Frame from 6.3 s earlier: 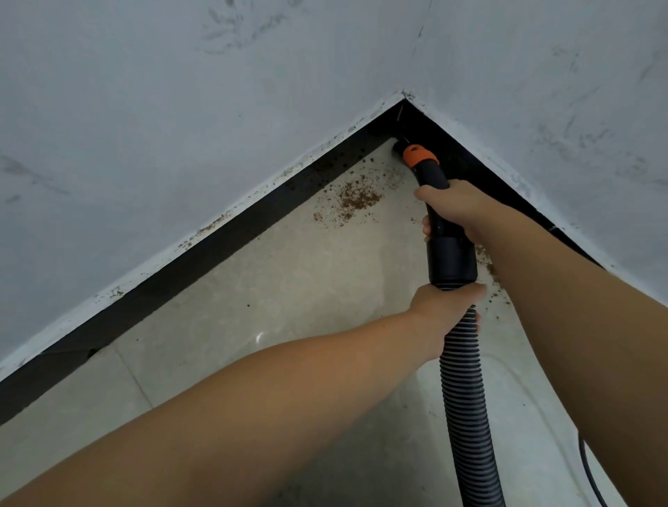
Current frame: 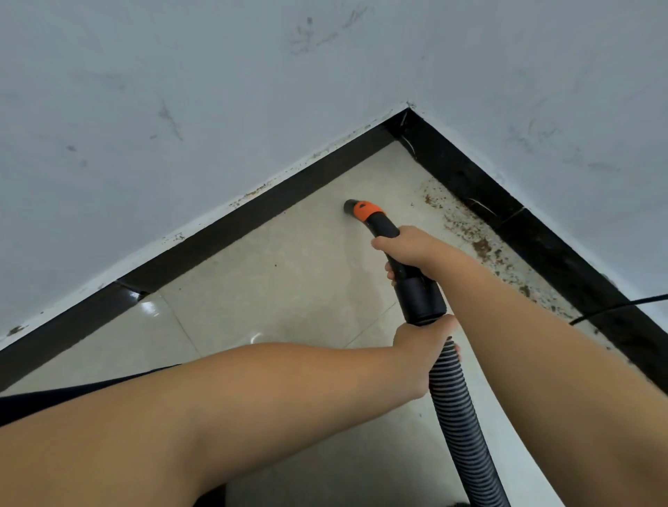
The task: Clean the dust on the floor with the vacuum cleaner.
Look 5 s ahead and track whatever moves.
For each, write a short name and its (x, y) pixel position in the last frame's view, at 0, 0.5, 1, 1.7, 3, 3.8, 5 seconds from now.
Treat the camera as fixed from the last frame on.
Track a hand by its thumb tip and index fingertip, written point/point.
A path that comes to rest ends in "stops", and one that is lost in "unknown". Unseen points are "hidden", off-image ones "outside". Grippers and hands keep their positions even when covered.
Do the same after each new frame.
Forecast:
black vacuum hose with orange-collared nozzle: (420, 299) (415, 320) (422, 366) (404, 302) (410, 279) (455, 300) (433, 269)
right hand: (374, 244)/(383, 247) (400, 256)/(407, 261) (434, 295)/(439, 302) (398, 240)/(403, 245) (407, 221)/(413, 227) (460, 246)/(466, 254) (426, 213)/(433, 217)

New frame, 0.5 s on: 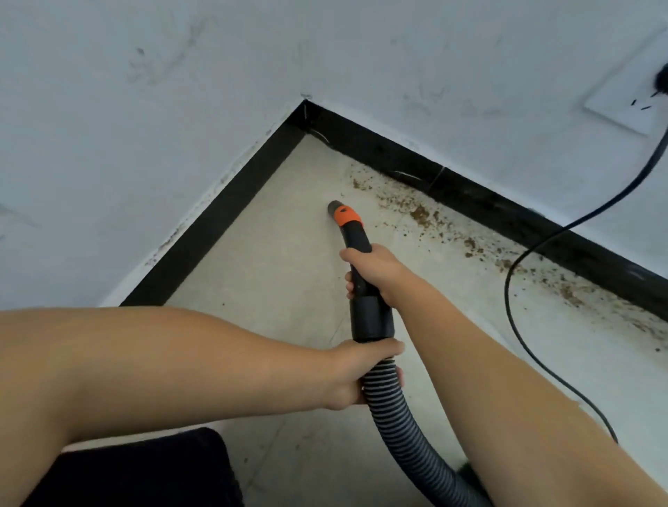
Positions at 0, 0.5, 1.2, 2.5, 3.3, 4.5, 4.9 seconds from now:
black vacuum hose with orange-collared nozzle: (372, 317) (392, 357) (358, 301) (357, 276) (405, 282) (376, 257) (377, 271)
left hand: (403, 351)/(395, 358) (414, 399)/(408, 402) (390, 333)/(386, 338) (385, 306)/(379, 309) (425, 314)/(415, 317) (401, 284)/(394, 287) (403, 300)/(396, 303)
right hand: (340, 257)/(348, 260) (385, 283)/(391, 288) (334, 241)/(341, 243) (337, 218)/(345, 222) (396, 226)/(403, 231) (354, 204)/(362, 205) (352, 216)/(360, 218)

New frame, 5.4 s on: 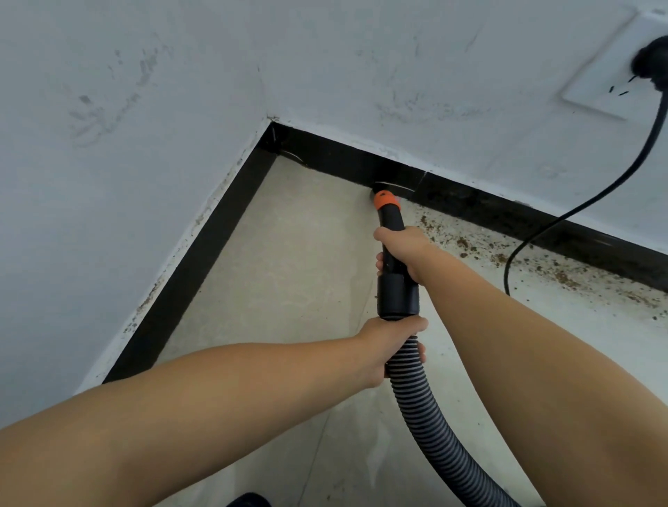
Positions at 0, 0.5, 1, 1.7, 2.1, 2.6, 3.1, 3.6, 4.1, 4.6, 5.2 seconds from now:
black vacuum hose with orange-collared nozzle: (398, 296) (429, 314) (433, 336) (441, 383) (493, 412) (485, 385) (519, 379) (504, 374) (512, 363) (463, 347) (508, 343)
left hand: (428, 327)/(419, 331) (458, 348)/(449, 352) (467, 372)/(457, 378) (477, 431)/(464, 433) (531, 471)/(515, 471) (520, 436)/(506, 437) (556, 431)/(537, 430) (536, 422)/(521, 422) (545, 407)/(531, 408) (498, 388)/(487, 390) (537, 386)/(522, 388)
right hand: (374, 237)/(383, 241) (415, 251)/(422, 254) (405, 269)/(412, 270) (416, 308)/(421, 311) (475, 332)/(482, 339) (462, 309)/(470, 317) (501, 307)/(510, 317) (488, 302)/(495, 309) (489, 293)/(497, 299) (435, 279)/(442, 283) (499, 280)/(508, 289)

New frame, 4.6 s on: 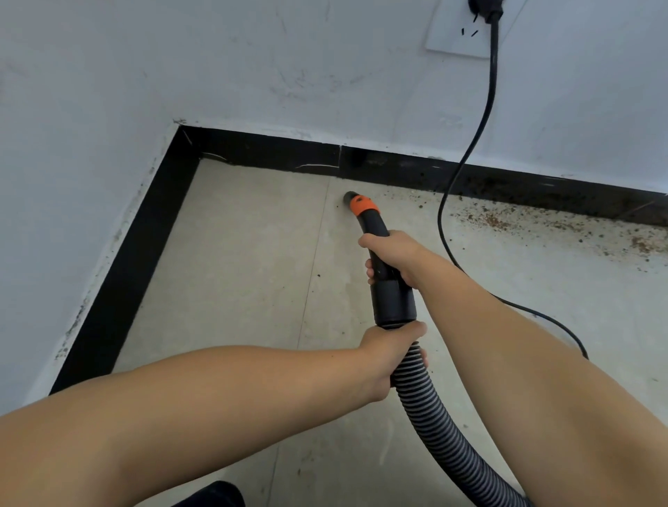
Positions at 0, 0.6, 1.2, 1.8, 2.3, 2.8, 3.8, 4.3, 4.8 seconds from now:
black vacuum hose with orange-collared nozzle: (394, 302) (435, 289) (405, 288) (395, 323) (536, 420) (548, 375) (563, 356) (595, 360) (540, 350)
left hand: (427, 332)/(420, 336) (460, 322)/(450, 327) (434, 316)/(426, 321) (431, 355)/(423, 362) unknown
right hand: (360, 244)/(367, 247) (421, 233)/(431, 240) (379, 231)/(386, 232) (358, 263)/(365, 263) (469, 321)/(474, 323) (506, 300)/(515, 311) (535, 292)/(539, 297) (565, 294)/(572, 301) (510, 283)/(520, 289)

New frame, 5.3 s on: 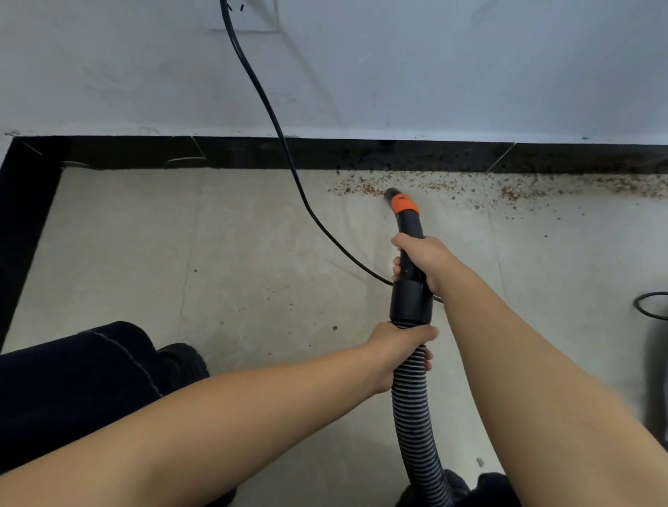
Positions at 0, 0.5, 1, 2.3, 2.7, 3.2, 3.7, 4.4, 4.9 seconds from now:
black vacuum hose with orange-collared nozzle: (411, 303) (370, 302) (404, 293) (409, 273) (394, 274) (373, 275) (411, 300) (456, 335) (467, 324)
left hand: (436, 333)/(427, 337) (400, 326)/(396, 328) (426, 323)/(420, 326) (432, 300)/(425, 303) (419, 299)/(414, 304) (401, 297)/(396, 300) (447, 324)/(442, 328) (489, 371)/(478, 374) (503, 360)/(493, 363)
right hand: (390, 244)/(398, 249) (338, 245)/(345, 248) (387, 236)/(395, 240) (390, 216)/(395, 221) (364, 218)/(371, 223) (343, 221)/(349, 223) (373, 243)/(381, 245) (428, 272)/(435, 276) (442, 263)/(448, 264)

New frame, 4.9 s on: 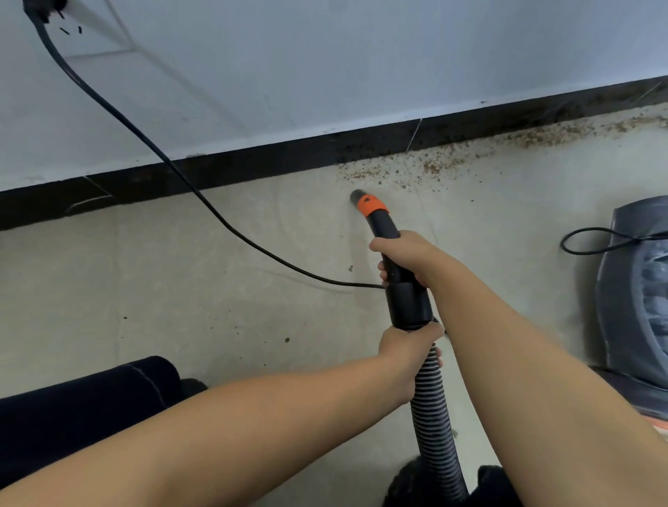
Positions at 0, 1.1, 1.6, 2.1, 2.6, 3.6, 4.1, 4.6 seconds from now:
black vacuum hose with orange-collared nozzle: (408, 304) (420, 289) (431, 266) (411, 287) (414, 261) (375, 264) (405, 249) (417, 261)
left hand: (445, 332)/(440, 336) (454, 315)/(450, 320) (460, 292)/(452, 296) (449, 308)/(441, 314) (437, 289)/(429, 294) (407, 282)/(403, 288) (427, 274)/(421, 276) (441, 289)/(433, 290)
right hand: (373, 250)/(380, 250) (382, 235)/(387, 235) (400, 215)/(406, 218) (364, 235)/(371, 235) (393, 210)/(401, 213) (345, 212)/(350, 213) (392, 197)/(398, 198) (403, 208)/(409, 209)

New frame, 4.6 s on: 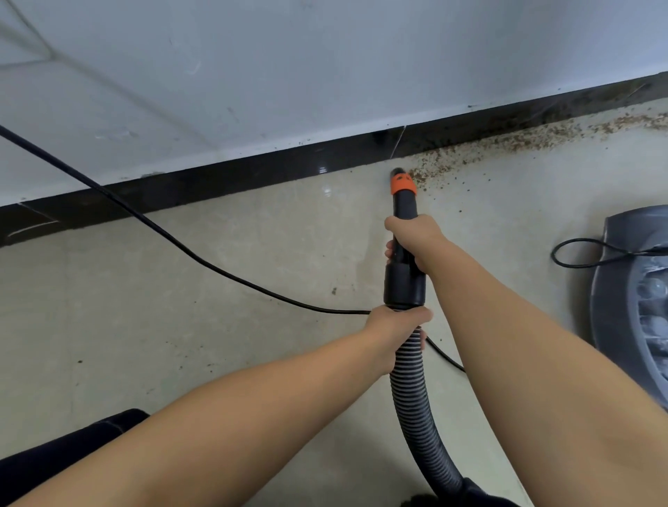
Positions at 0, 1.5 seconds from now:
black vacuum hose with orange-collared nozzle: (405, 285) (431, 304)
left hand: (432, 318)/(423, 319) (457, 346)/(448, 343)
right hand: (388, 226)/(395, 227) (410, 245)/(419, 248)

